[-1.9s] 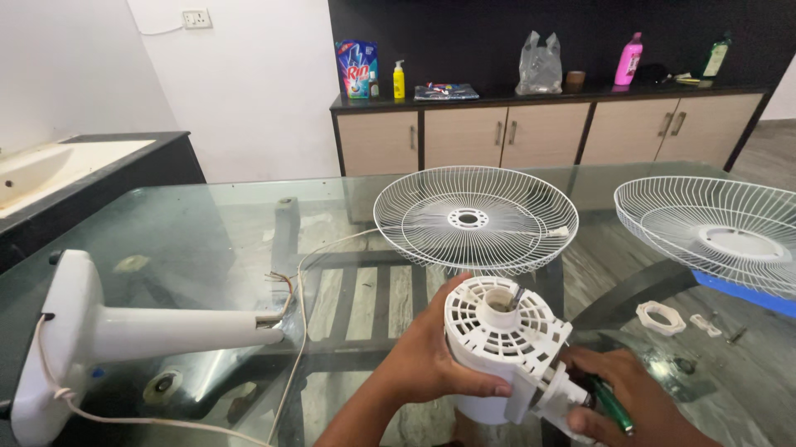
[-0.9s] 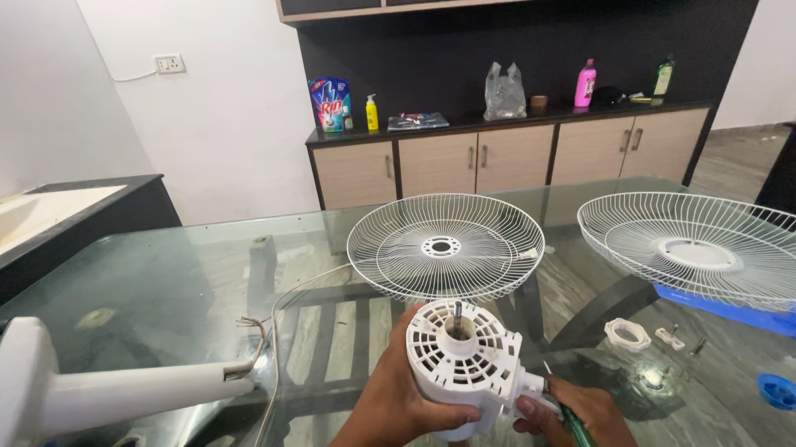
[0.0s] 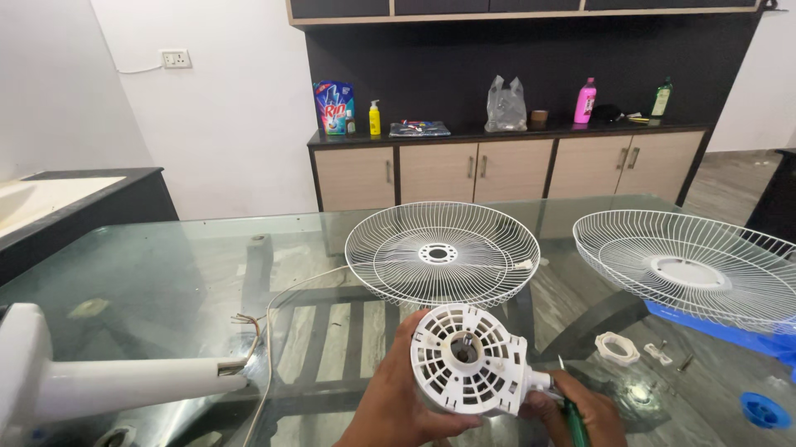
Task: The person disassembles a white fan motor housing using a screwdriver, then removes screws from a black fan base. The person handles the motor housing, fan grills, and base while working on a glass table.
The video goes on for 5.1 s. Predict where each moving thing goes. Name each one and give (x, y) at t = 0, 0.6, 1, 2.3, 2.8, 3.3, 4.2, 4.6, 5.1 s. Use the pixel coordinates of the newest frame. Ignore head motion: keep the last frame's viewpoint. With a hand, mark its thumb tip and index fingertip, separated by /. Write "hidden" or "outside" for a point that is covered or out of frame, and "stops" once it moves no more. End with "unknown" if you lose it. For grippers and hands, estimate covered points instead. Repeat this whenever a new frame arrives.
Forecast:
white fan motor housing: (468, 363) (469, 364) (455, 361) (446, 377) (447, 376) (448, 381) (440, 380) (457, 360) (464, 349)
green-handled screwdriver: (572, 413) (566, 417) (574, 411) (589, 410) (589, 417) (586, 421) outside outside (573, 407)
left hand: (481, 422)/(437, 308) (472, 424)/(429, 307) (462, 418)/(401, 304) (449, 420)/(412, 313) (451, 423)/(415, 314) (452, 425)/(415, 318) (427, 441)/(387, 324) (410, 364)/(389, 362) outside/(437, 434)
right hand: (528, 390)/(533, 380) (524, 387)/(524, 382) (527, 382)/(531, 376) (537, 395)/(533, 383) (533, 405)/(534, 394) (534, 414)/(532, 399) outside/(537, 443) (568, 444)/(518, 435) (543, 394)/(534, 374)

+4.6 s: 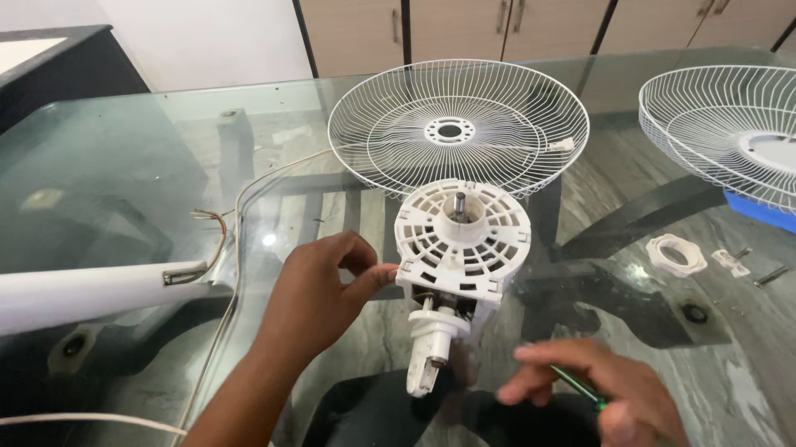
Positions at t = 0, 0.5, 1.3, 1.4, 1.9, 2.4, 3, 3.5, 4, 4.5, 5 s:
white fan motor housing: (458, 264) (467, 254) (473, 241) (475, 246) (475, 250) (477, 252) (474, 255) (477, 230) (483, 208) (485, 225) (478, 251)
green-handled screwdriver: (572, 382) (614, 339) (579, 311) (571, 309) (539, 296) (521, 306) (497, 331) (413, 319) (383, 296) (439, 293) (491, 312)
left hand: (397, 270)/(372, 266) (485, 402)/(428, 349) (460, 306)/(428, 327) (463, 313)/(429, 331) (466, 330)/(434, 343) (473, 333)/(442, 348) (473, 336)/(438, 352) (468, 340)/(437, 353) (469, 337)/(444, 350) (472, 337)/(452, 351) (473, 332)/(450, 349)
right hand: (597, 378)/(528, 356) (572, 319)/(563, 293) (569, 330)/(529, 281) (557, 325)/(523, 284) (510, 314)/(566, 234) (509, 323)/(573, 215) (483, 345)/(550, 261) (435, 334)/(359, 268) (370, 304)/(340, 250) (425, 333)/(409, 254) (469, 331)/(497, 277)

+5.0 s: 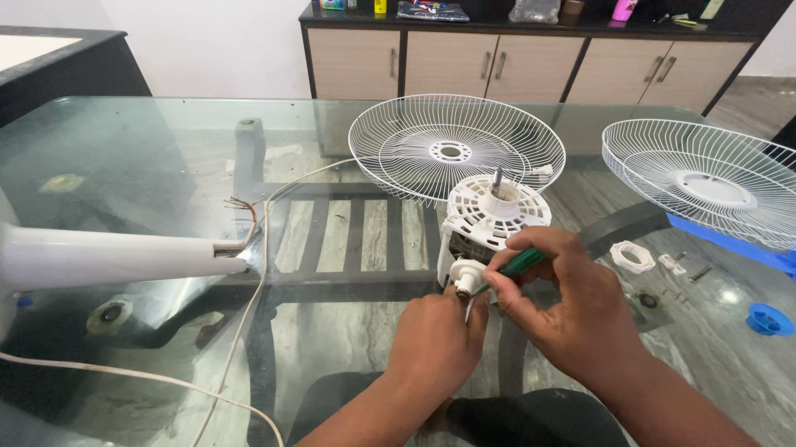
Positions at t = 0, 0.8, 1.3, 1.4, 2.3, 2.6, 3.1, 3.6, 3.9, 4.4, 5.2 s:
green-handled screwdriver: (514, 266) (530, 301) (541, 289) (540, 286) (542, 301) (537, 309) (532, 295) (536, 298) (535, 305) (544, 309) (554, 307)
left hand: (487, 297)/(465, 315) (481, 302)/(460, 316) (486, 298)/(463, 316) (486, 297)/(463, 317) (484, 300)/(463, 314) (484, 300)/(462, 314) (487, 302)/(460, 312) (481, 301)/(457, 307) (477, 301)/(454, 310) (477, 297)/(458, 304) (478, 290)/(451, 303)
right hand: (495, 282)/(521, 238) (513, 306)/(543, 285) (520, 295)/(555, 259) (519, 296)/(554, 256) (524, 306)/(563, 287) (521, 309)/(550, 297) (515, 298)/(543, 279) (516, 299)/(553, 284) (519, 302)/(547, 293) (529, 308)/(553, 299) (571, 291)/(565, 279)

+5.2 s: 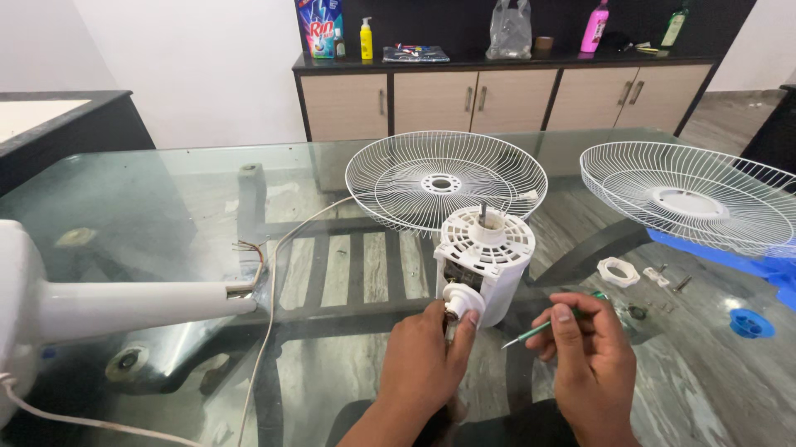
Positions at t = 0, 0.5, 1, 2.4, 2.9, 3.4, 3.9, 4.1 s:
white fan motor housing: (483, 266) (484, 267) (483, 267) (489, 267) (464, 268) (462, 273) (473, 274) (475, 273)
green-handled screwdriver: (547, 325) (548, 322) (541, 325) (541, 220) (521, 238) (534, 222) (540, 218) (546, 222)
left hand: (474, 314)/(450, 329) (469, 312)/(446, 311) (443, 296)/(458, 316) (467, 307)/(458, 310) (460, 307)/(442, 310) (403, 294)/(421, 325) (409, 285)/(446, 359) (443, 290)/(426, 309)
right hand: (561, 310)/(555, 298) (535, 319)/(540, 305) (532, 317)/(534, 304) (530, 236)/(507, 240) (537, 246)/(499, 251) (565, 233)/(499, 222) (521, 242)/(517, 210) (526, 246)/(524, 216)

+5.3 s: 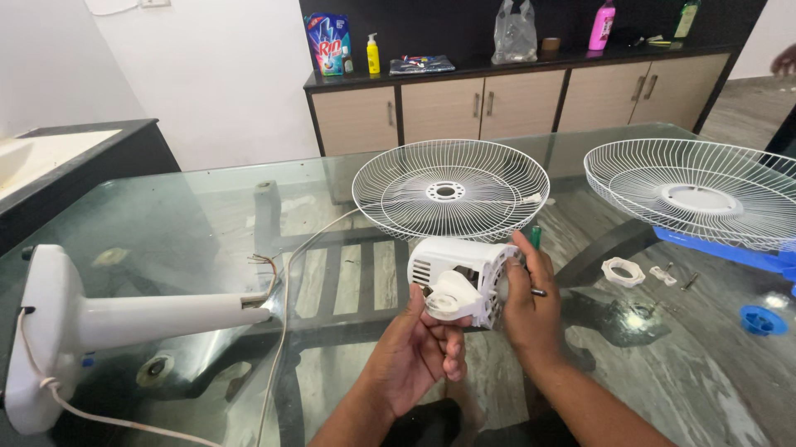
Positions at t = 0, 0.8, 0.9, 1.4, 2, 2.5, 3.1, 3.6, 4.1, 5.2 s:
white fan motor housing: (463, 281) (464, 282) (466, 282) (458, 290) (470, 330) (481, 308) (446, 283) stops
green-handled screwdriver: (535, 238) (534, 237) (536, 236) (522, 247) (491, 261) (522, 246) (527, 238) (500, 252) (494, 259) (509, 249)
left hand: (409, 286)/(463, 325) (446, 310)/(452, 331) (467, 337)/(440, 334) (474, 342)/(428, 262) (476, 378)/(442, 279) (466, 345)/(438, 276) (414, 290)/(416, 277) (411, 288)/(412, 265) (407, 279)/(408, 271) (411, 287)/(421, 279)
right hand: (515, 264)/(514, 234) (518, 263)/(513, 233) (521, 264)/(515, 233) (506, 276)/(502, 239) (506, 300)/(474, 269) (487, 280)/(494, 240) (512, 254)/(499, 244) (503, 258)/(481, 258) (497, 257)/(470, 270) (510, 249)/(481, 252)

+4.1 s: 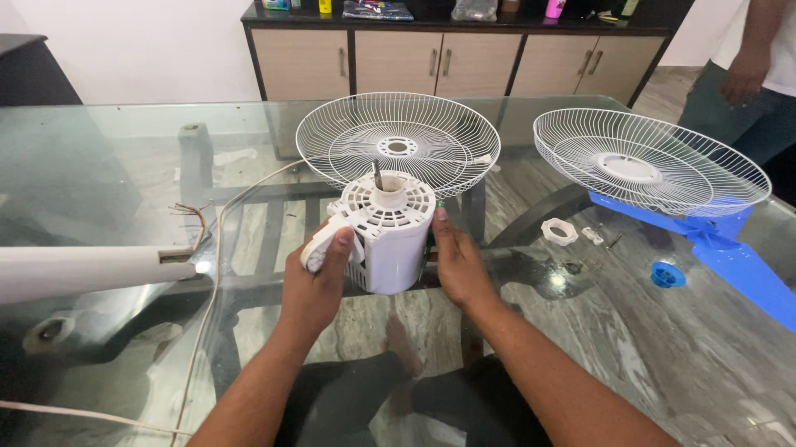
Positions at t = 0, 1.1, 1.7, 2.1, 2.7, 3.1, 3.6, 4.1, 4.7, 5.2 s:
white fan motor housing: (387, 232) (391, 233) (404, 241) (400, 236) (396, 238) (390, 241) (342, 250) (337, 253) (335, 246) (454, 270)
green-handled screwdriver: (438, 214) (454, 203) (487, 206) (489, 207) (475, 217) (464, 225) (449, 236) (412, 223) (420, 255) (554, 259)
left hand: (346, 231)/(347, 223) (350, 240)/(362, 233) (376, 279)/(348, 224) (380, 302)/(349, 211) (383, 278)/(373, 258) (382, 274)/(362, 231) (280, 226)/(329, 215) (281, 223)/(328, 215) (279, 221)/(320, 209) (383, 248)/(425, 243)
right hand: (441, 212)/(413, 225) (455, 203)/(426, 207) (464, 206)/(466, 201) (468, 211)/(481, 201) (442, 221)/(431, 230) (439, 221)/(425, 217) (439, 212)/(419, 238) (403, 218)/(388, 214) (382, 238)/(405, 260) (506, 232)/(524, 271)

